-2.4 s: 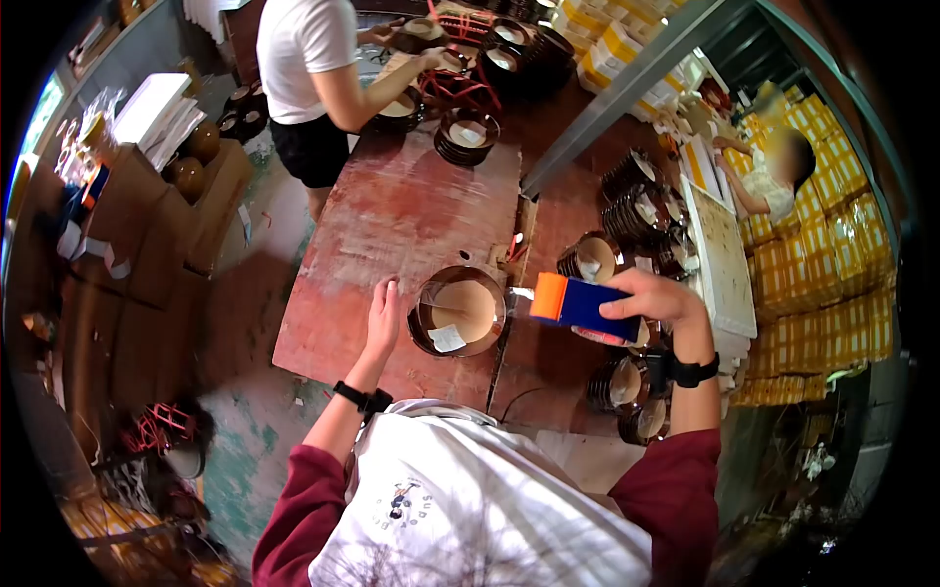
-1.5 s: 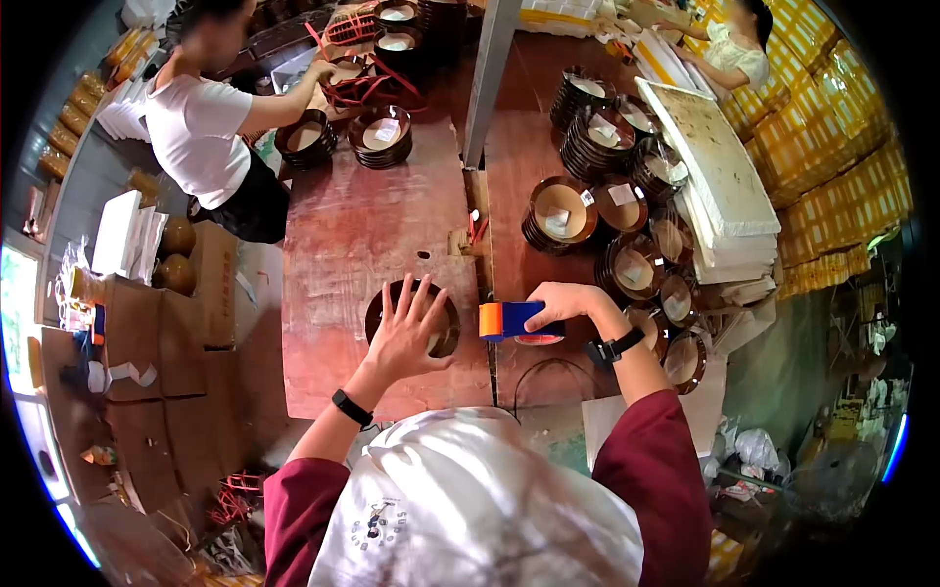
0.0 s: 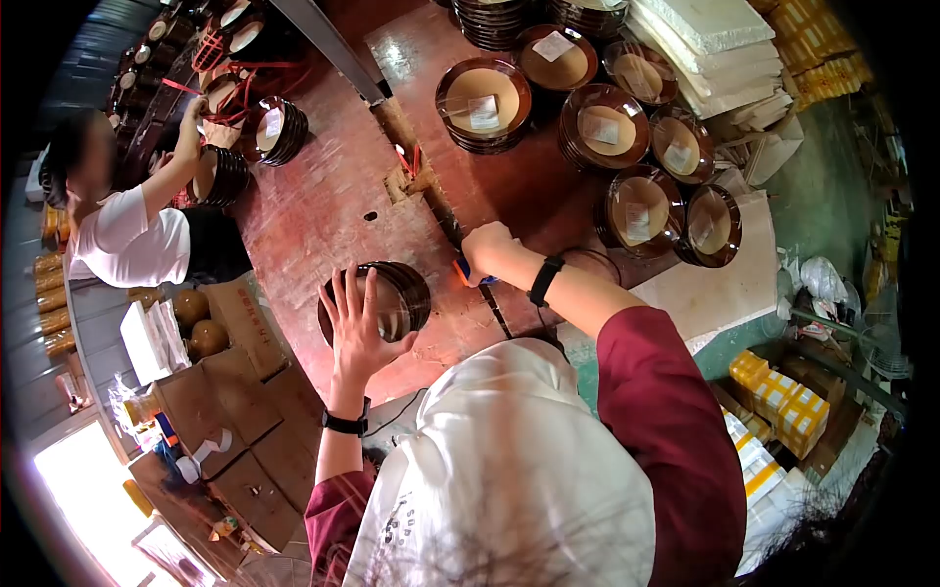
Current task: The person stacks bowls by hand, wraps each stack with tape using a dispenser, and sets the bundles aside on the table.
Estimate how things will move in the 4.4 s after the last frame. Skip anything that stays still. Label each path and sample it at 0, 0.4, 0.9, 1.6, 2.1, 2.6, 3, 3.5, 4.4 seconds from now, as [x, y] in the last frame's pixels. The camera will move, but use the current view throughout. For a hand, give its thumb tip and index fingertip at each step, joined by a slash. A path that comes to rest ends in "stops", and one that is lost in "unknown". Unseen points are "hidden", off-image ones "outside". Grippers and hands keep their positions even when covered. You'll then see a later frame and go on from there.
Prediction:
orange and blue tape dispenser: [470, 271] [474, 262] [469, 261] [517, 244] [533, 218] [532, 199] stops
right hand: [479, 287]/[485, 260] [475, 274]/[487, 247] [467, 276]/[482, 245] [492, 257]/[489, 249] [540, 227]/[547, 223] [522, 216]/[537, 211] [521, 215]/[513, 233] [519, 251]/[519, 247] [483, 257]/[489, 247]

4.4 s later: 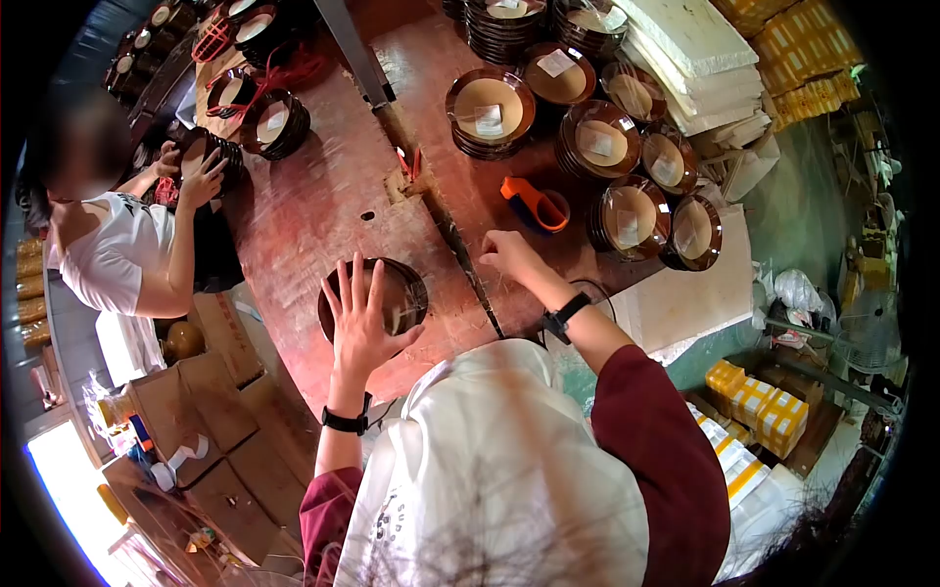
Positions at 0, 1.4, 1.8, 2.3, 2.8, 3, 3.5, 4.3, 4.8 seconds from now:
left hand: [419, 325]/[378, 260] [419, 324]/[378, 259] [421, 324]/[379, 259] [420, 324]/[379, 261] [420, 327]/[378, 263] [422, 326]/[379, 261] [428, 328]/[380, 262] [418, 328]/[374, 265] [371, 299]/[356, 263]
right hand: [482, 257]/[488, 248] [429, 268]/[433, 266] [425, 292]/[422, 296] [426, 317]/[404, 301] [430, 329]/[421, 284] [446, 343]/[426, 297] [431, 301]/[417, 291] [412, 283]/[409, 282] [452, 280]/[449, 293]

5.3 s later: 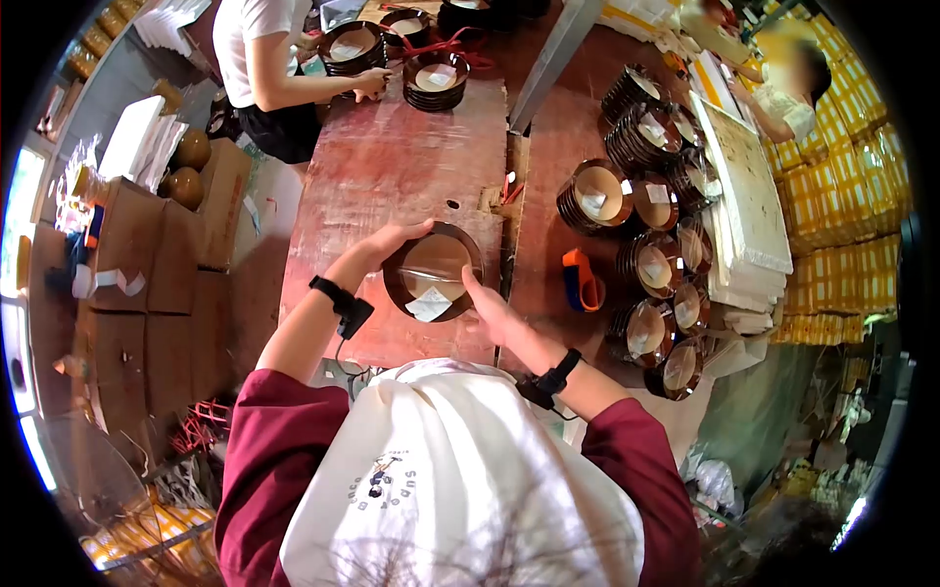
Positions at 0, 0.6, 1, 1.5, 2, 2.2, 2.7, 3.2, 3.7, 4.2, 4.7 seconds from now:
orange and blue tape dispenser: [582, 280] [582, 280] [580, 277] [531, 290] [500, 304] [498, 311] [503, 278] [494, 210] [523, 218] [540, 234] [539, 241]
left hand: [430, 220]/[437, 234] [368, 268]/[381, 264] [342, 279]/[351, 277] [396, 283]/[404, 271] [419, 300]/[427, 283] [427, 297]/[426, 293] [330, 232]/[331, 241] [349, 261]/[349, 267] [391, 267]/[385, 279] [393, 266]/[383, 278] [360, 255]/[381, 254]
right hand: [465, 270]/[455, 291] [441, 217]/[430, 232] [566, 286]/[587, 286] [535, 315]/[551, 295] [507, 342]/[522, 309] [501, 346]/[518, 313] [495, 303]/[498, 296] [429, 214]/[473, 233] [479, 223]/[501, 240] [522, 242]/[527, 249] [536, 246]/[535, 251]

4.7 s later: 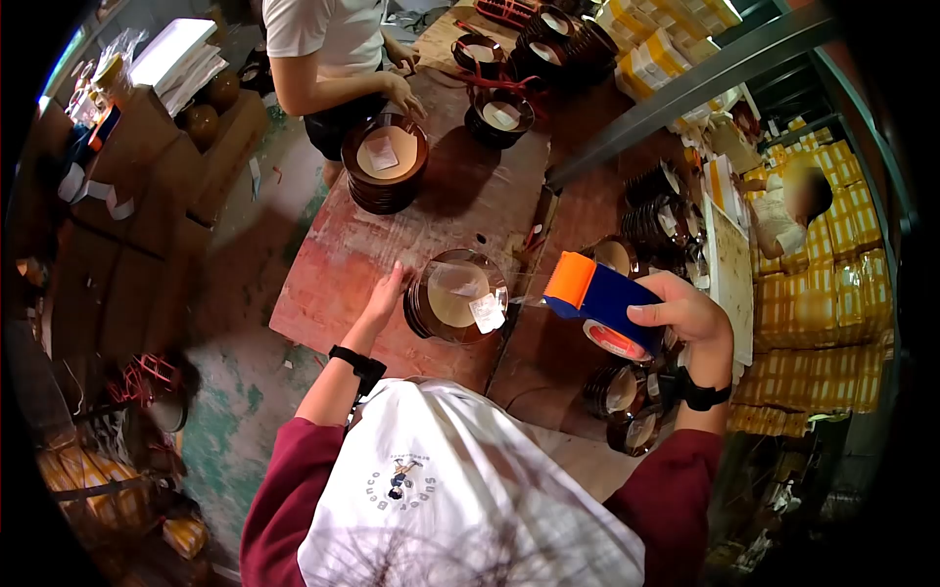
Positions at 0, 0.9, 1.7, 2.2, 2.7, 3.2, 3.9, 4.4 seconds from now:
orange and blue tape dispenser: [604, 304] [609, 320] [583, 337] [597, 357] [638, 371] [534, 342] [535, 346] [544, 351]
stack of brown glazed bowls: [455, 295] [455, 295] [455, 295] [455, 295] [455, 295] [455, 295] [455, 295] [464, 270]
left hand: [397, 263]/[410, 267] [389, 266]/[397, 273] [499, 338]/[519, 279] [494, 331]/[520, 276] [497, 330]/[523, 278] unknown
right hand: [630, 313]/[615, 314] [631, 332]/[618, 336] [594, 349]/[588, 350] [607, 371]/[603, 373] [648, 382]/[644, 386] [534, 337]/[536, 338] [536, 347]/[539, 345] [548, 352]/[544, 359]

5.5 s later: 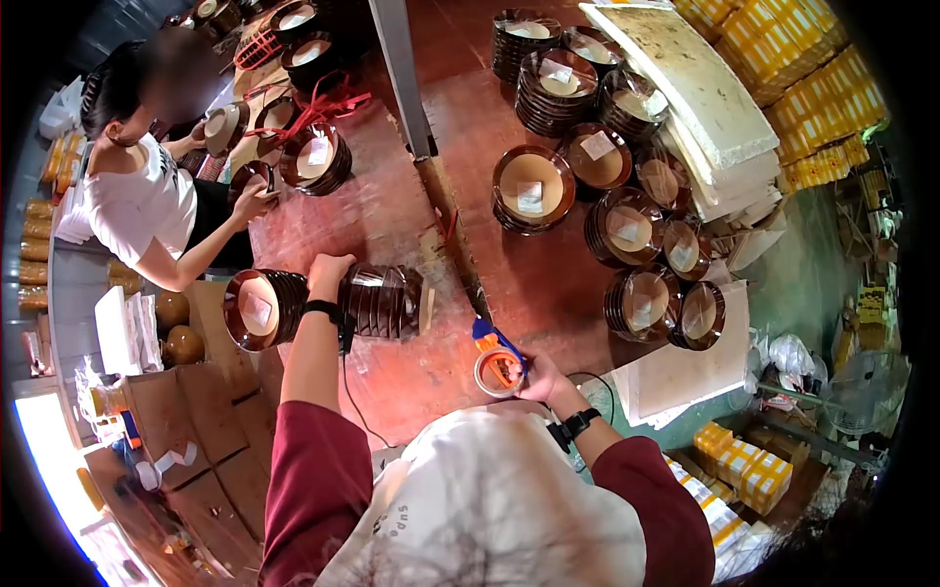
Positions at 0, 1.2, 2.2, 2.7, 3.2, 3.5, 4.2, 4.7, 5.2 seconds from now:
orange and blue tape dispenser: [498, 360] [474, 400] [463, 445] [435, 453] [525, 373] [557, 327] stops
stack of brown glazed bowls: [383, 301] [401, 347] [417, 341] [422, 342] [417, 341] [413, 342] stops
left hand: [352, 260]/[336, 265] [432, 314]/[380, 300] [438, 304]/[381, 304] [442, 304]/[387, 303] [436, 305]/[383, 304] stops
right hand: [514, 346]/[509, 355] [481, 392]/[466, 399] [471, 445]/[462, 452] [434, 445]/[432, 449] [528, 397]/[535, 389] [547, 352]/[559, 346] [446, 397]/[459, 376] [434, 402]/[452, 380] [471, 406]/[478, 381]

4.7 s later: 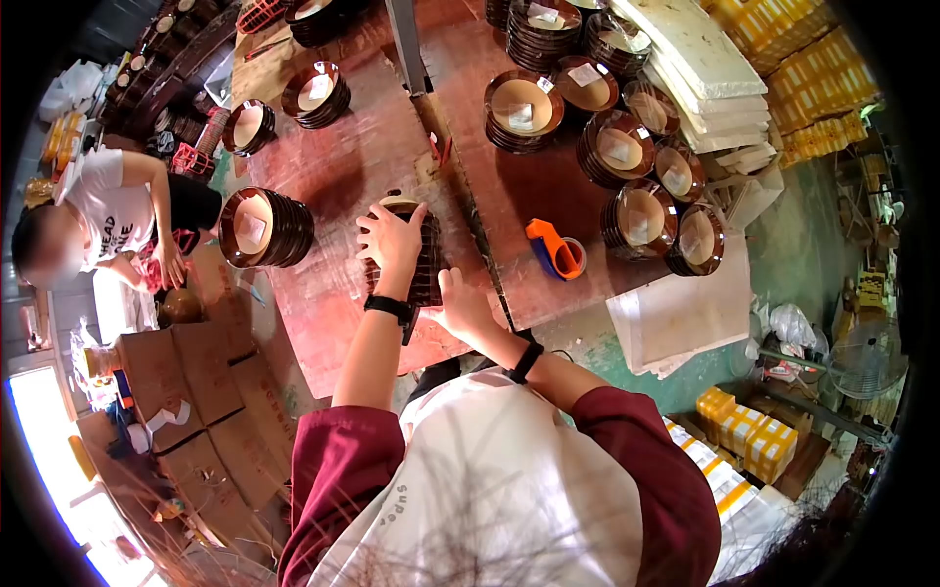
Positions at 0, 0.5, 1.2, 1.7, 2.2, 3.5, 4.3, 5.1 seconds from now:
right hand: [426, 313]/[445, 286] [466, 319]/[473, 290] [413, 218]/[427, 190] [404, 194]/[406, 187] [414, 191]/[415, 192] [401, 187]/[406, 194] [381, 219]/[378, 203] [399, 255]/[395, 199]

